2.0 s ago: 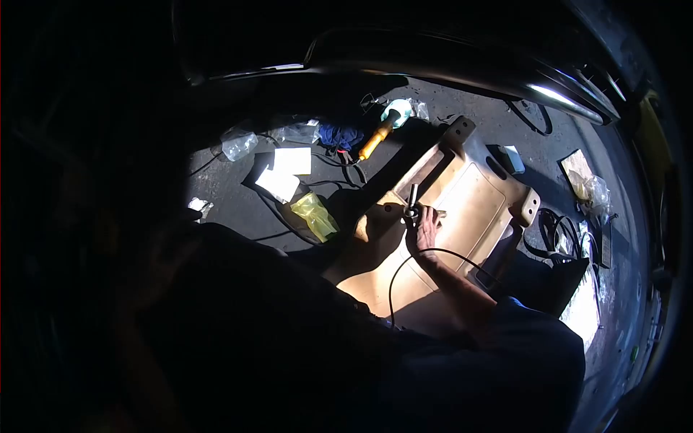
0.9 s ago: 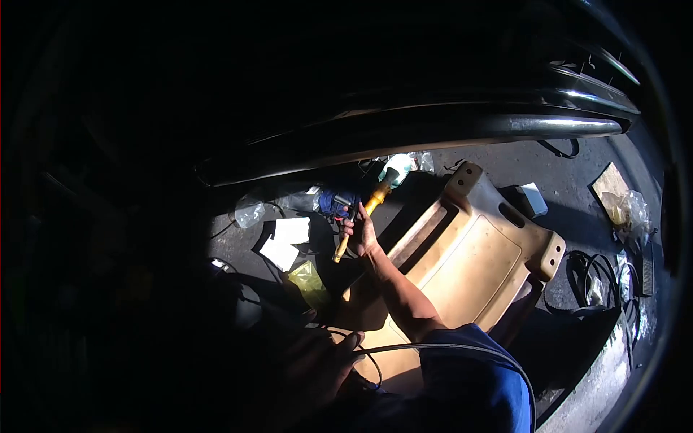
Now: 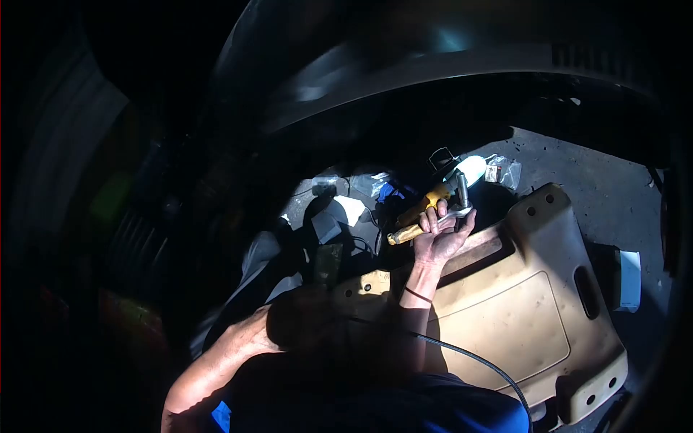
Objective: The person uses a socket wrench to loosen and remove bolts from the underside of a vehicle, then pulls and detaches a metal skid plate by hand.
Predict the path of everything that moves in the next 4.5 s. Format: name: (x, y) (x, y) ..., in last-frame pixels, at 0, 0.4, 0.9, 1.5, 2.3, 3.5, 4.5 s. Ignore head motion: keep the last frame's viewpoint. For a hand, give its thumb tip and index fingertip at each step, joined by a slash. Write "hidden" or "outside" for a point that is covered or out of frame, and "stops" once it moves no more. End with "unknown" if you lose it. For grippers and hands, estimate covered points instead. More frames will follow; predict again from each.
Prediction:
ratchet socket wrench with yellow handle: (431, 223) (472, 225) (511, 121) (495, 127) (390, 117) (238, 161) (232, 151)
left hand: (322, 325)/(337, 312) (340, 357)/(346, 337) (352, 325)/(351, 304) (269, 332)/(271, 317) (335, 258)/(334, 215) (239, 186)/(222, 180) (224, 165)/(212, 163)
right hand: (477, 213)/(458, 196) (514, 228)/(498, 209) (522, 123)/(509, 107) (506, 129)/(495, 118) (409, 99)/(402, 99) (248, 139)/(232, 145) (243, 146)/(238, 140)

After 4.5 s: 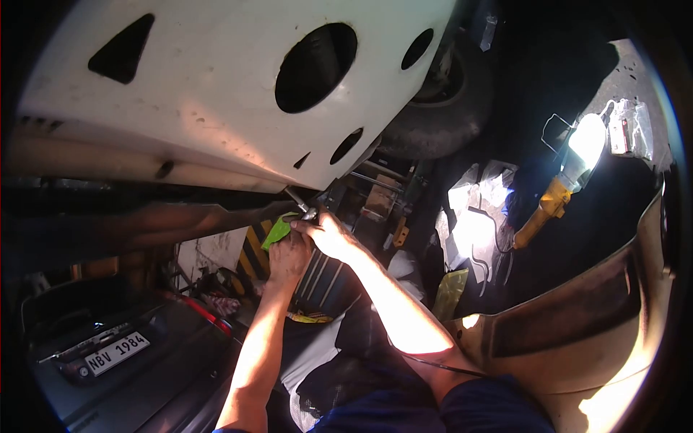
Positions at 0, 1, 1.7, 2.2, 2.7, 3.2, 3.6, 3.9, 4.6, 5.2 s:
left hand: (304, 231)/(296, 230) (325, 244)/(317, 230) (228, 370)/(227, 348) (252, 352)/(254, 343) (272, 301)/(275, 293) (278, 324)/(281, 316) (276, 297)/(274, 289) (281, 280)/(282, 272) (220, 305)/(226, 312) (235, 300)/(239, 314)
right hand: (294, 223)/(301, 211) (304, 225)/(313, 203) (301, 222)/(307, 211) (303, 229)/(313, 210) (305, 220)/(313, 199) (316, 221)/(312, 199) (312, 214)/(315, 200) (298, 227)/(300, 223) (300, 225)/(302, 212) (307, 216)/(308, 208)

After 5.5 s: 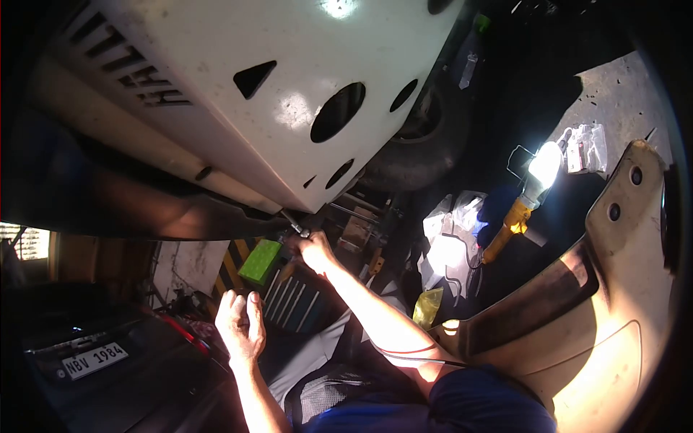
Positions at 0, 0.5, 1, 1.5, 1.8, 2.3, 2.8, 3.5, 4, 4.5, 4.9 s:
ratchet socket wrench with yellow handle: (298, 249) (312, 239) (273, 324) hidden hidden hidden hidden hidden hidden hidden hidden
left hand: (251, 295)/(249, 313) (299, 276)/(285, 262) (284, 345)/(259, 288) unknown
right hand: (290, 239)/(291, 234) (302, 239)/(303, 239) (286, 399)/(204, 247) unknown

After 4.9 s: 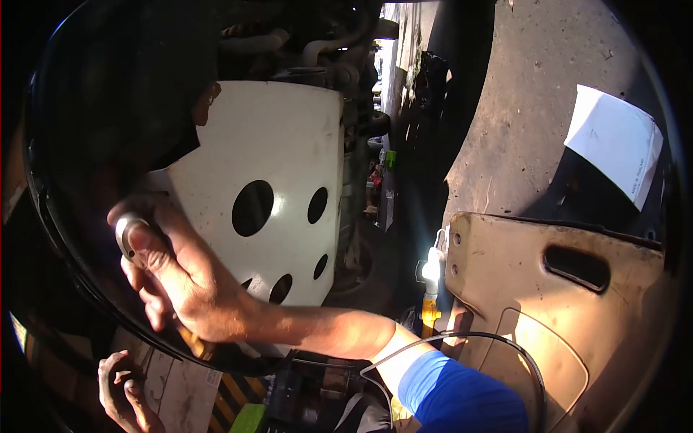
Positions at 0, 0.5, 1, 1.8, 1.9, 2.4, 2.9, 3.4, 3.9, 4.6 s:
ratchet socket wrench with yellow handle: (160, 292) (158, 276) (157, 268) (208, 197) (148, 240) (213, 208) (386, 145) (380, 154) (380, 151) (378, 135)
left hand: (123, 375)/(119, 354) (104, 273)/(91, 233) (108, 242)/(103, 220) (103, 243)/(91, 222) (103, 242)/(92, 219) (101, 270)/(88, 248) (281, 375)/(275, 353) (362, 290)/(358, 272) (392, 180)/(376, 169) (392, 154)/(382, 149)
right hand: (134, 239)/(119, 222) (130, 249)/(122, 211) (129, 251)/(138, 212) (154, 242)/(122, 213) (137, 254)/(124, 194) (172, 233)/(159, 193) (375, 115)/(380, 116) (370, 114)/(369, 120) (364, 112)/(368, 120) (362, 125)/(380, 111)

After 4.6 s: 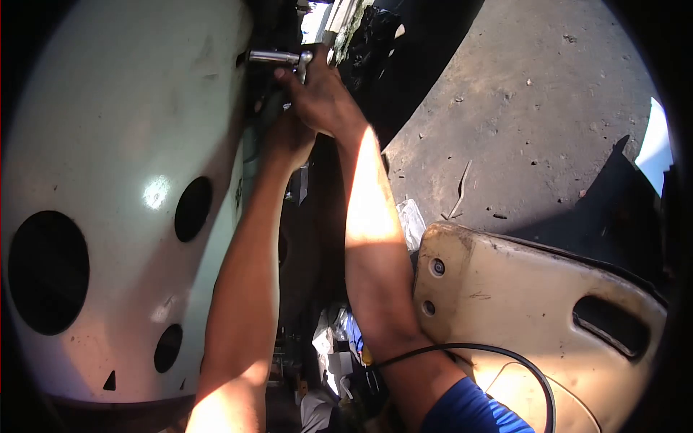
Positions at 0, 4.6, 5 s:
left hand: (318, 117)/(304, 110) outside outside
right hand: (277, 69)/(308, 53) (304, 76)/(312, 48) (295, 68)/(307, 49)

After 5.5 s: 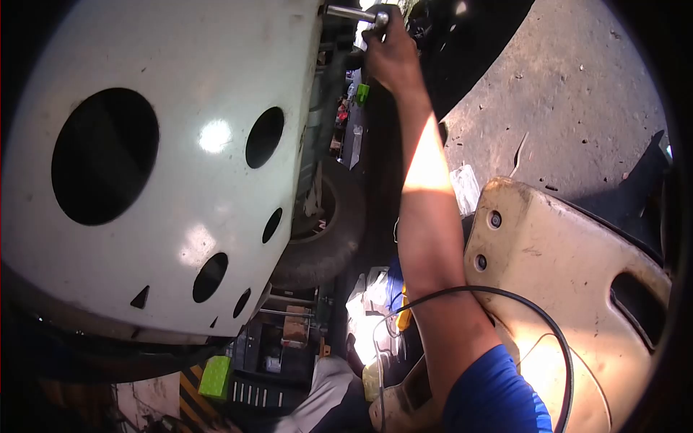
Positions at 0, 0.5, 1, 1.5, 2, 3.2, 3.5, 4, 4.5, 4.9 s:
ratchet socket wrench with yellow handle: (375, 45) (385, 58) (325, 230) (325, 233) (325, 226) (323, 231) (316, 235) (323, 229) (322, 232) (327, 228)
left hand: (227, 418)/(211, 419) (229, 419)/(216, 418) (241, 415)/(229, 409) (313, 301)/(301, 298) (339, 233)/(327, 243) (315, 282)/(306, 279) (259, 375)/(257, 368) (233, 376)/(228, 353) stops
right hand: (371, 30)/(377, 13) (379, 37)/(399, 21) (316, 196)/(329, 203) (313, 202)/(317, 211) (312, 211)/(318, 208) (315, 218)/(320, 209) (312, 217)/(310, 221) (313, 217)/(312, 216) (315, 209)/(315, 212) (315, 203)/(313, 213)

